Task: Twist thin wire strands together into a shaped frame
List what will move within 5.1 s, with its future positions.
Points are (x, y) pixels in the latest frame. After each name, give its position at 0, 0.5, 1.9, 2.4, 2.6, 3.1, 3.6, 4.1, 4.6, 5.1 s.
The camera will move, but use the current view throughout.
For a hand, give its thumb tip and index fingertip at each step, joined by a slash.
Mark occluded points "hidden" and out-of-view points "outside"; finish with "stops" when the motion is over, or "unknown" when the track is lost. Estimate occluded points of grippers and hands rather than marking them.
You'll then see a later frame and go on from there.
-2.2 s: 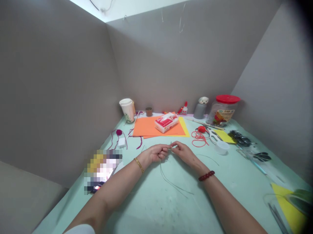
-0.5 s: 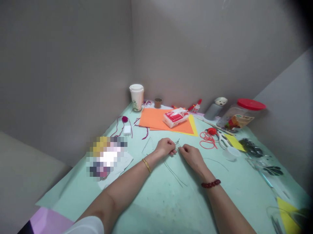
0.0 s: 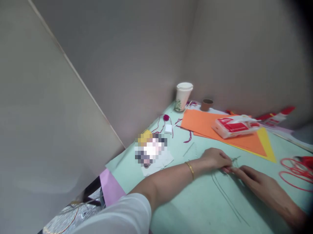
left hand: (232, 166)/(234, 166) (230, 163)/(224, 164) (234, 161)/(226, 153) (233, 161)/(227, 156) (232, 162)/(229, 158) (231, 161)/(230, 159) (230, 162)/(230, 159) (225, 165)/(223, 166) (230, 162)/(231, 165) (235, 162)/(232, 163)

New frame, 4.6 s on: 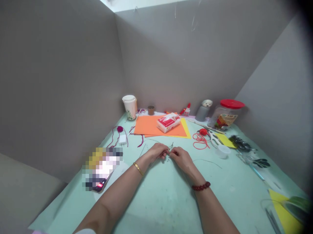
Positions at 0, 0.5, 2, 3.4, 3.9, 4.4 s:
right hand: (172, 154)/(172, 157) (173, 152)/(174, 156) (190, 139)/(193, 140) (173, 150)/(175, 150) unknown

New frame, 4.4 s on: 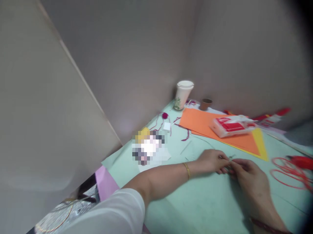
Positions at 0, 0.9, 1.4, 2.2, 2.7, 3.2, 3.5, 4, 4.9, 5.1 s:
left hand: (231, 163)/(231, 163) (228, 161)/(227, 162) (229, 163)/(227, 163) (227, 168)/(226, 158) (229, 165)/(225, 160) (225, 165)/(224, 164) (225, 166)/(223, 164) stops
right hand: (229, 160)/(232, 161) (234, 159)/(235, 164) (268, 156)/(264, 159) (253, 141)/(257, 145) (257, 139)/(259, 141) (258, 141)/(255, 138) (256, 136)/(250, 135) unknown

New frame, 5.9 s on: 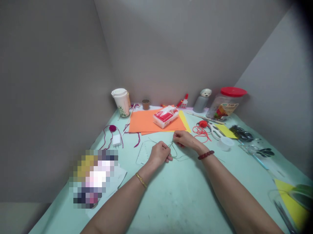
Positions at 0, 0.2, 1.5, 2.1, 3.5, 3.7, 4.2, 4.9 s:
left hand: (170, 151)/(168, 149) (170, 151)/(168, 149) (171, 150)/(170, 153) (170, 149)/(170, 154) (167, 149)/(167, 153) (163, 149)/(160, 153) (168, 141)/(170, 141) (169, 139)/(169, 142)
right hand: (176, 140)/(176, 141) (175, 138)/(175, 139) (175, 138)/(175, 139) (173, 136)/(172, 137) (177, 147)/(177, 148) (178, 148)/(177, 148) (170, 144)/(175, 150) (174, 148)/(175, 149)

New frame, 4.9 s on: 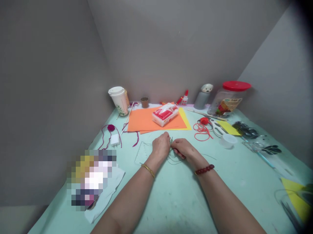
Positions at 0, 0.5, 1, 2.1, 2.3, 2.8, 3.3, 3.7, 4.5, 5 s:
left hand: (168, 138)/(169, 141) (168, 137)/(169, 140) (169, 140)/(170, 142) (168, 139)/(169, 142) (167, 138)/(169, 140) (166, 137)/(168, 137) (167, 142)/(168, 144) (166, 142)/(169, 143) (164, 143)/(168, 142) (168, 139)/(169, 141)

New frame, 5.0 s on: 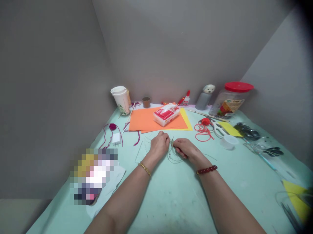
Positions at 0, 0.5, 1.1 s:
left hand: (169, 138)/(169, 141) (170, 140)/(173, 144) (177, 146)/(178, 151)

